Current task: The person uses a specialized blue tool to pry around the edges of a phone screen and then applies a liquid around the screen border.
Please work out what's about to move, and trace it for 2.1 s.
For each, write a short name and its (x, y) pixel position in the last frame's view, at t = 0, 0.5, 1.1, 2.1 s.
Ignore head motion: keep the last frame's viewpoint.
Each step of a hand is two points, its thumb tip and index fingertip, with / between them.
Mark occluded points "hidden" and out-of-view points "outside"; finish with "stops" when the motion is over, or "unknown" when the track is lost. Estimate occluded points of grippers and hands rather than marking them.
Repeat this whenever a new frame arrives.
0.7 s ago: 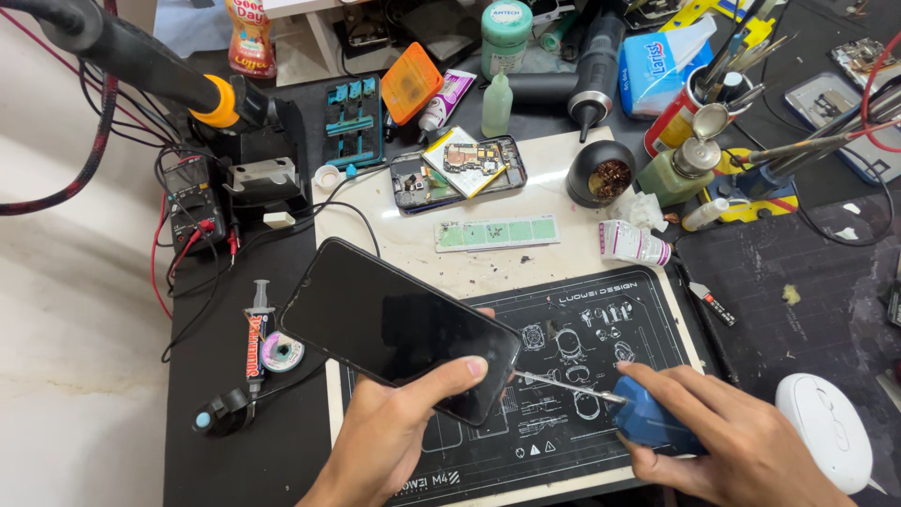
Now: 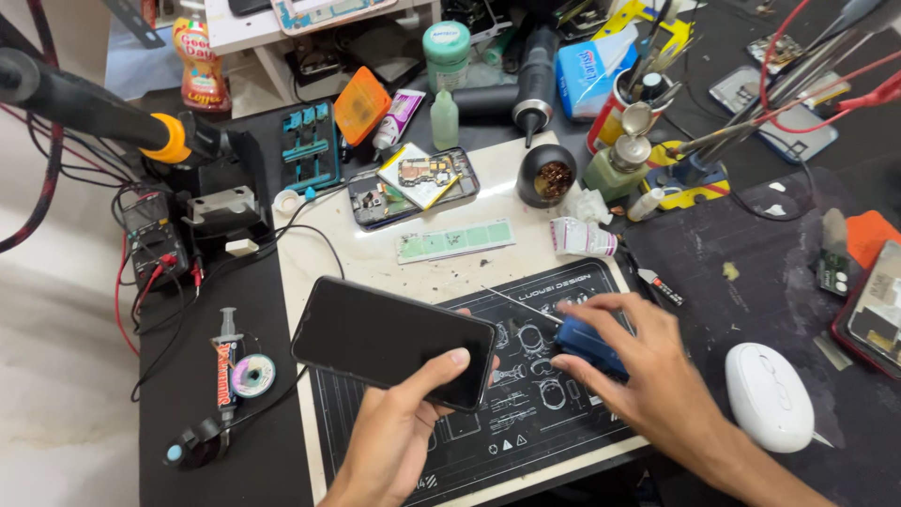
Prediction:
black smartphone: (394, 342) (403, 371) (408, 378) (416, 372)
blue electric glue remover tool with metal rod: (591, 348) (619, 350) stops
left hand: (459, 351)/(467, 327) (484, 381)/(469, 329) (492, 380)/(477, 337) (498, 369)/(477, 324)
right hand: (563, 364)/(567, 306) (524, 361)/(507, 361) (524, 364)/(520, 359) (526, 355)/(523, 346)

